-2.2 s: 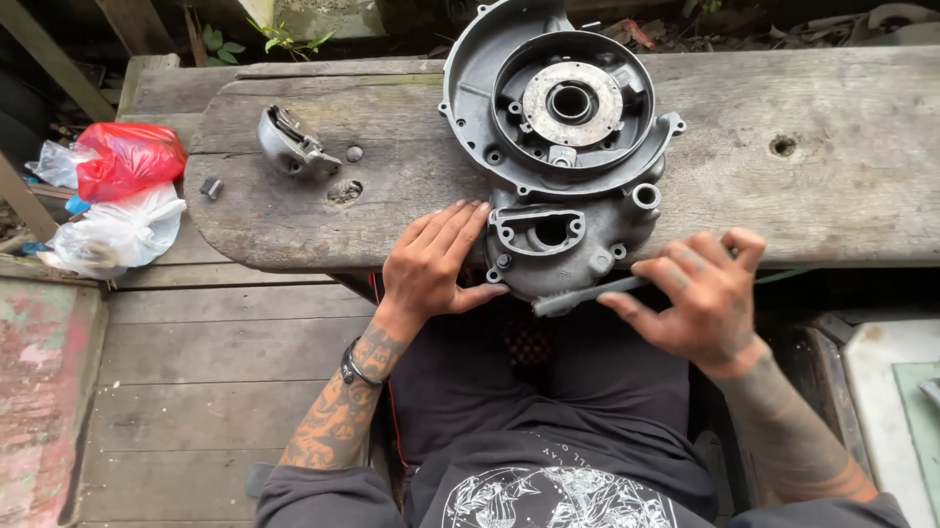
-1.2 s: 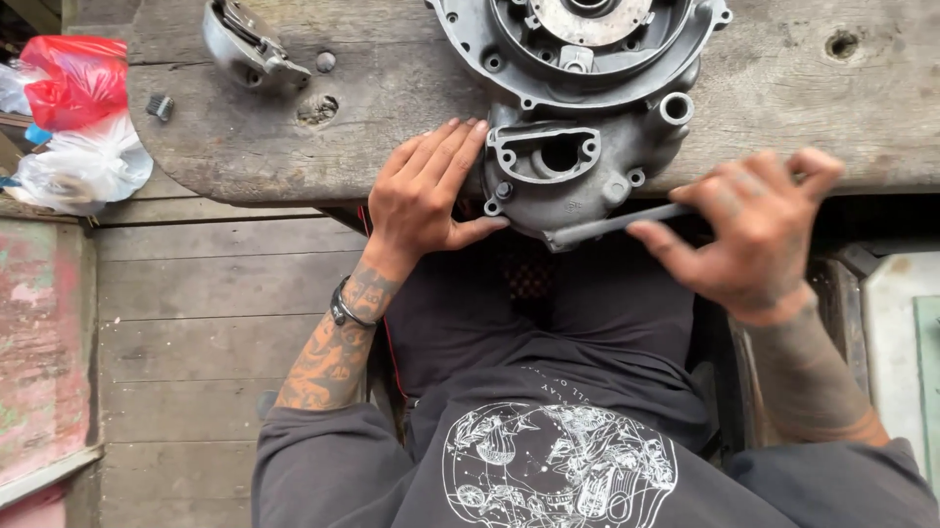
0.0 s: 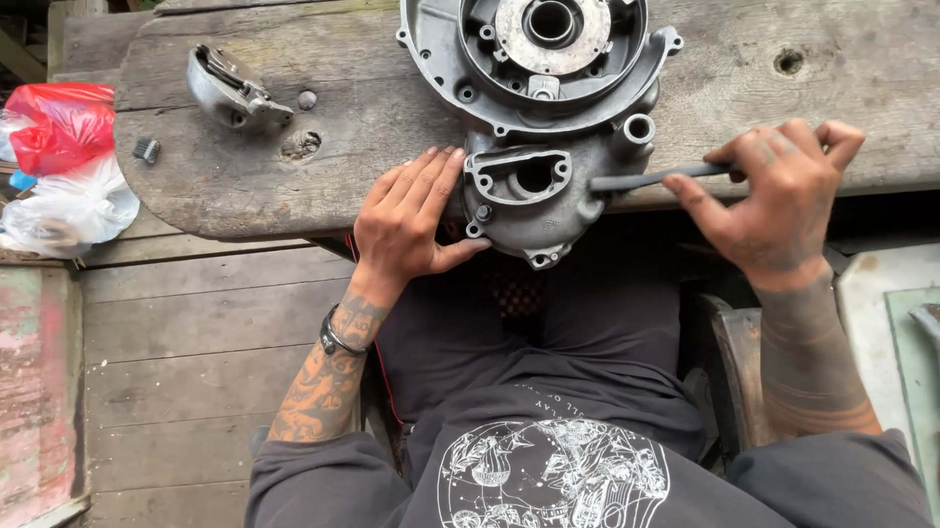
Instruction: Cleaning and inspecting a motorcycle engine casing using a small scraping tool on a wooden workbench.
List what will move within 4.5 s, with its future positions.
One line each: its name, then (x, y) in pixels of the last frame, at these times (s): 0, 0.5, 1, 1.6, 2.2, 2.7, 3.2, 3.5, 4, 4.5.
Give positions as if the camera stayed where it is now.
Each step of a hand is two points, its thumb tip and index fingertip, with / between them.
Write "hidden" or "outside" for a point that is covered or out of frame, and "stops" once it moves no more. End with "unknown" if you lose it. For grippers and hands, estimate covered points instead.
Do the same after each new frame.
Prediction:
small grey scraping brush: (683, 173) (709, 172) (686, 174) (668, 182) (658, 205) (670, 177) (651, 203) (673, 184) (622, 231) (669, 182)
right hand: (658, 191)/(714, 180) (678, 179)/(742, 170) (658, 190)/(713, 180) (649, 190)/(700, 180) (630, 209)/(679, 187) (649, 192)/(700, 182) (630, 213)/(681, 198) (651, 198)/(706, 186) (613, 232)/(661, 210) (646, 197)/(702, 186)

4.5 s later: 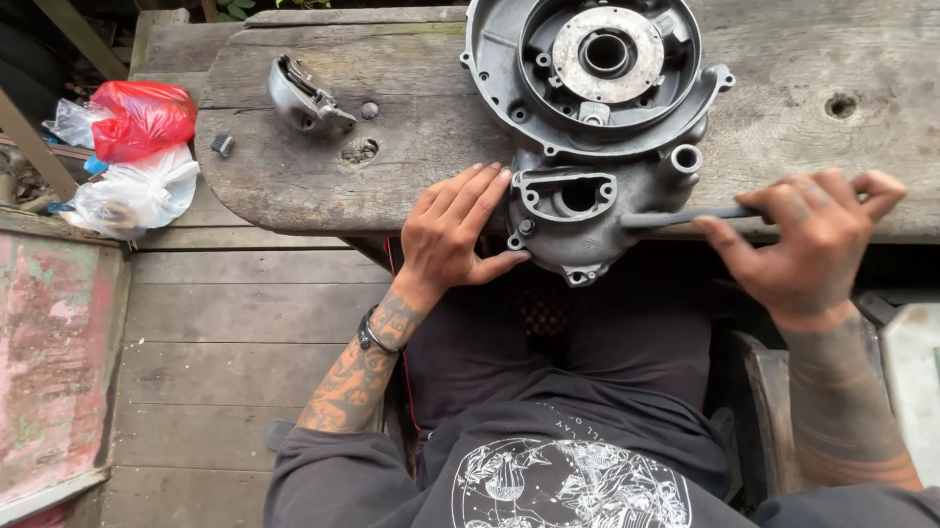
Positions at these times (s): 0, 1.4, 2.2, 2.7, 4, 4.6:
small grey scraping brush: (711, 214) (687, 233) (712, 207) (671, 243) (731, 202) (701, 224)
left hand: (532, 256)/(507, 178) (521, 255)/(510, 230) (509, 249)/(511, 232) stops
right hand: (687, 226)/(744, 220) (666, 236)/(716, 228) (684, 222)/(736, 219) (650, 251)/(699, 238) (698, 217)/(752, 211) (676, 228)/(727, 222)

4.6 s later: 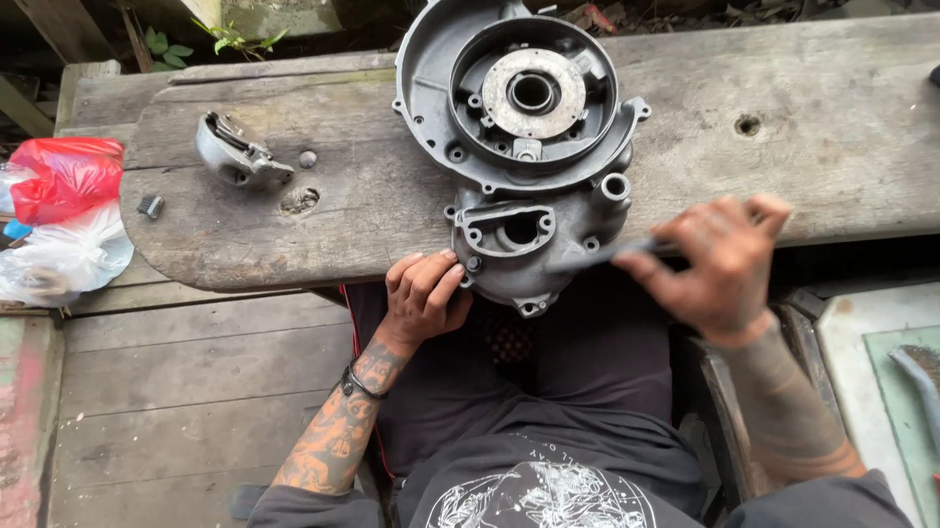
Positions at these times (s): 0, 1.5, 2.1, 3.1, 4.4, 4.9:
small grey scraping brush: (636, 249) (624, 251) (613, 260) (618, 265) (625, 230) (627, 204)
left hand: (462, 285)/(459, 269) (463, 295)/(460, 277) (456, 319)/(459, 292) (462, 319)/(458, 283) (484, 286)/(467, 214) (485, 278)/(460, 206)
right hand: (613, 256)/(659, 244) (607, 260)/(645, 246) (610, 266)/(651, 254) (595, 272)/(641, 250) (597, 257)/(648, 231) (612, 215)/(659, 194)

